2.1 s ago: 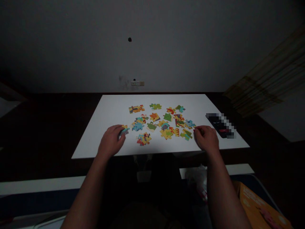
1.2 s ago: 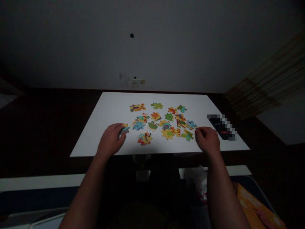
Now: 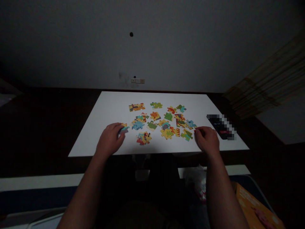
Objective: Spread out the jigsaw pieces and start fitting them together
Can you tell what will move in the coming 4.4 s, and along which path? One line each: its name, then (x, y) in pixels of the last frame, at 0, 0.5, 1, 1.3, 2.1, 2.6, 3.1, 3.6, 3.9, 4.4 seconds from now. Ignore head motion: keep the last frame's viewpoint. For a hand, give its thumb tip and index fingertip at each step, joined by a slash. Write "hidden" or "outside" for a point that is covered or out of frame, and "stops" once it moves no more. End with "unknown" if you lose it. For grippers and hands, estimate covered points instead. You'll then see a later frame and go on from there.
yellow-green jigsaw piece: (167, 133) (167, 133) (167, 133) (167, 133) (167, 133) (167, 133) (167, 133) (167, 133) (166, 132) (180, 130)
right hand: (197, 130)/(194, 131) (197, 130)/(195, 131) (197, 130)/(195, 131) (196, 130)/(195, 131) (197, 131)/(195, 131) (197, 130)/(195, 131) (185, 134)/(184, 132) (170, 136)/(171, 131) (166, 135)/(169, 130) (177, 134)/(175, 129)

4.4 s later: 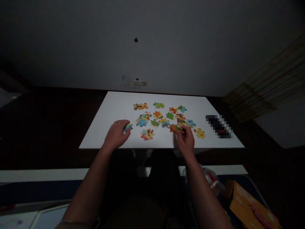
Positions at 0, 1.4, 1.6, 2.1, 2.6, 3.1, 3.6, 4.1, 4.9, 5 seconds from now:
yellow-green jigsaw piece: (181, 127) (161, 131) (161, 131) (159, 137) stops
right hand: (178, 131)/(176, 127) (163, 131)/(159, 133) (162, 132)/(159, 134) (159, 137)/(157, 141) (159, 137)/(157, 140) (160, 136)/(157, 137) (160, 132)/(157, 133) stops

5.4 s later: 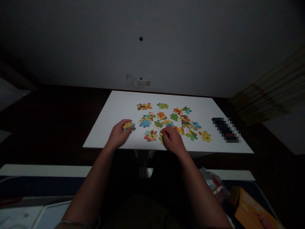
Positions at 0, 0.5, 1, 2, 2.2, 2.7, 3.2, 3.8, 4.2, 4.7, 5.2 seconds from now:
blue and yellow jigsaw piece: (128, 125) (137, 124) (138, 126) (137, 128) stops
left hand: (133, 127)/(132, 123) (139, 126)/(139, 120) (140, 126)/(140, 123) (140, 128)/(141, 126) (140, 128)/(141, 128) stops

